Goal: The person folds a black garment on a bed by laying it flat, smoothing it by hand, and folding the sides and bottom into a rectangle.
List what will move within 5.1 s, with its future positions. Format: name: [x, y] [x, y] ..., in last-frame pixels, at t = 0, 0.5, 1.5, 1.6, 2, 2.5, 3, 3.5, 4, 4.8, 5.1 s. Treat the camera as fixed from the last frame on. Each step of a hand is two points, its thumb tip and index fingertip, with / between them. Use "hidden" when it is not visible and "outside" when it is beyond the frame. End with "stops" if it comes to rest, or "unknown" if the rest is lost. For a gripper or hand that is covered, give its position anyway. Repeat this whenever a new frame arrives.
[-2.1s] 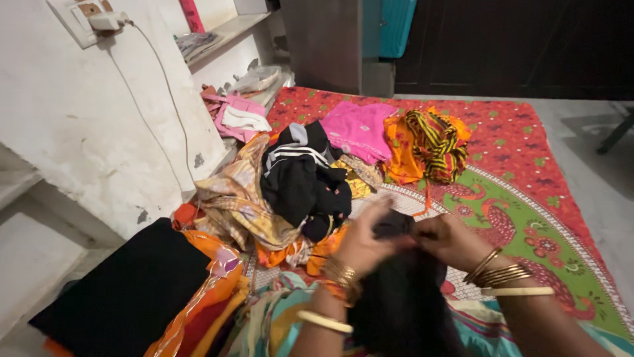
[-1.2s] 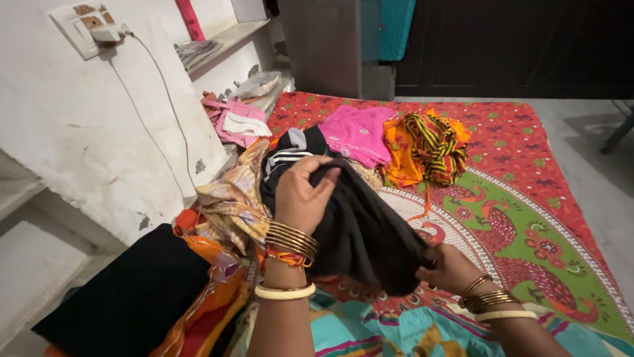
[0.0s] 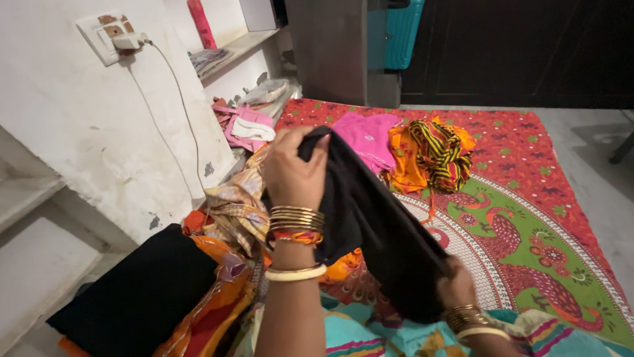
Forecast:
black trousers: [374, 223] [375, 205] [415, 263] [411, 266] [416, 272] [412, 270] [425, 270] [417, 275] [426, 273] [421, 280] [418, 279]
left hand: [327, 137]/[312, 131] [271, 136]/[258, 130] [325, 272]/[332, 260] [323, 279]/[328, 268] [339, 290]/[337, 289] [425, 284]/[419, 258] [430, 271]/[420, 245] [383, 249]/[374, 229] [446, 270]/[439, 245] [390, 263]/[377, 240] [427, 273]/[415, 248]
right hand: [445, 275]/[441, 266] [512, 245]/[512, 238] [559, 303]/[558, 293] [555, 301]/[560, 293] [563, 298]/[564, 293] [537, 279]/[553, 277] [494, 264]/[500, 239] [537, 263]/[561, 247] [453, 278]/[457, 252] [536, 271]/[572, 261] [543, 276]/[561, 270]

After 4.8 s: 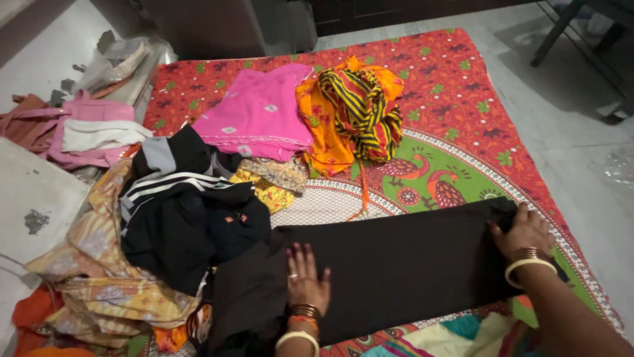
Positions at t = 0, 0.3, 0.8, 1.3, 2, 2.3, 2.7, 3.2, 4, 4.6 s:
black trousers: [367, 275] [364, 272] [314, 284] [315, 288] [309, 289] [309, 288] [308, 285] [341, 281] [394, 286] [407, 285]
left hand: [326, 269]/[304, 244] [371, 277]/[351, 246] [296, 269]/[324, 258] [304, 267]/[291, 254] [340, 261]/[321, 236] [335, 263]/[315, 239] [334, 261]/[314, 238] [383, 261]/[360, 236] [431, 287]/[420, 250] [270, 301]/[252, 281]
right hand: [490, 224]/[526, 204] [497, 227]/[514, 213] [371, 278]/[365, 247] [365, 287]/[366, 249] [359, 251]/[364, 219] [367, 264]/[368, 232] [389, 251]/[408, 223] [448, 225]/[452, 217] [415, 266]/[419, 234] [411, 264]/[422, 230]

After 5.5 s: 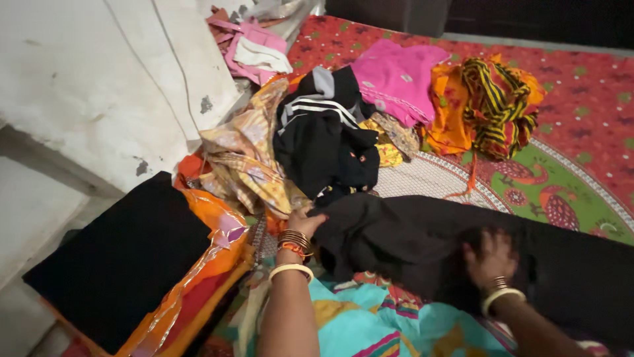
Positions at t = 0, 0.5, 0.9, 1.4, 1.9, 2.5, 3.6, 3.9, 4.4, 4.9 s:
black trousers: [466, 253] [442, 255] [447, 251] [448, 255] [426, 245] [436, 238] [443, 243] [455, 254] [481, 262] [463, 262]
left hand: [325, 218]/[320, 209] [332, 202]/[341, 184] [347, 215]/[343, 194] [355, 217]/[354, 192] [342, 221]/[335, 209] [319, 184]/[324, 195] [316, 198]/[299, 174] [350, 210]/[340, 167] [435, 245]/[442, 212] [513, 294]/[509, 258]
right hand: [463, 244]/[486, 222] [330, 245]/[348, 219] [368, 206]/[364, 200] [366, 181]/[365, 183] [404, 156]/[404, 152] [323, 232]/[316, 202] [443, 265]/[451, 247] [558, 271]/[575, 261] [553, 277]/[584, 256] [612, 299]/outside

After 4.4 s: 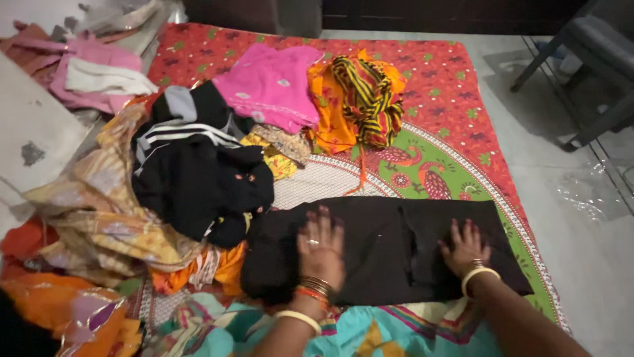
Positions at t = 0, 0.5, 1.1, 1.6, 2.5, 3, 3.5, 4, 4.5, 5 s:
black trousers: [381, 251] [369, 253] [333, 251] [341, 251] [389, 251] [374, 248] [362, 253] [363, 251] [362, 250] [370, 249]
left hand: [336, 254]/[335, 219] [413, 272]/[402, 240] [324, 237]/[339, 233] [342, 242]/[343, 232] [349, 254]/[332, 230] [374, 257]/[371, 230] [386, 228]/[383, 205] [379, 253]/[374, 221] [376, 242]/[364, 214] [338, 245]/[318, 220]
right hand: [438, 242]/[455, 216] [480, 243]/[499, 232] [379, 269]/[368, 239] [411, 242]/[413, 232] [393, 243]/[397, 217] [391, 243]/[396, 216] [402, 226]/[412, 203] [399, 235]/[408, 209] [407, 226]/[423, 200] [453, 222]/[465, 217]

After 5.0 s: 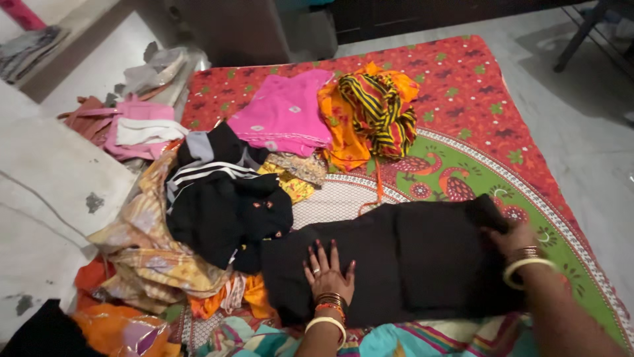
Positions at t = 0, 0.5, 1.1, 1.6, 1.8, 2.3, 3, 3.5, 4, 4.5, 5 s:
black trousers: [391, 264] [428, 258] [366, 264] [357, 268] [356, 268] [360, 268] [361, 271] [384, 209] [381, 254] [381, 259] [382, 264]
left hand: [354, 262]/[332, 239] [345, 256]/[329, 238] [322, 265]/[315, 251] [313, 282]/[304, 254] [343, 277]/[333, 251] [409, 250]/[405, 227] [347, 243]/[327, 236] [344, 224]/[362, 215] [303, 255]/[309, 254] [299, 261]/[290, 258] [366, 290]/[338, 263]
right hand: [484, 230]/[499, 223] [512, 236]/[521, 217] [367, 298]/[365, 264] [386, 319]/[387, 281] [409, 324]/[413, 309] [416, 298]/[423, 288] [408, 275]/[409, 271] [395, 254]/[364, 227] [380, 328]/[374, 287] [431, 264]/[442, 247] [425, 253]/[433, 236]

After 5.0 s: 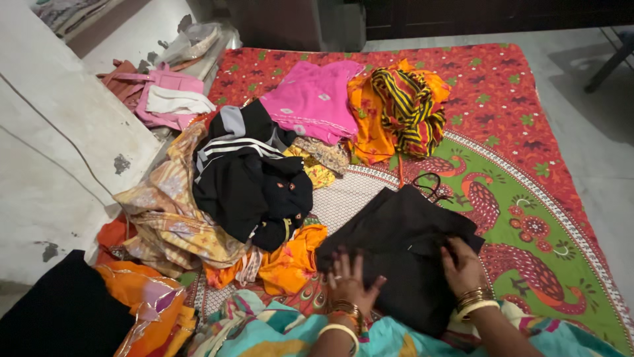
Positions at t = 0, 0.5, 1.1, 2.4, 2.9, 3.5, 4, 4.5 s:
black trousers: [399, 256] [396, 252] [382, 234] [50, 337] [74, 333] outside outside [46, 353]
left hand: [383, 279]/[357, 249] [342, 257]/[319, 262] [319, 224]/[331, 209] outside outside outside [12, 347]/outside [19, 345]/outside
right hand: [442, 251]/[452, 236] [435, 262]/[448, 262] [424, 228]/[415, 221] [77, 324]/[109, 318] [124, 334]/[130, 343] outside [31, 352]/[17, 324] [42, 328]/[36, 289]

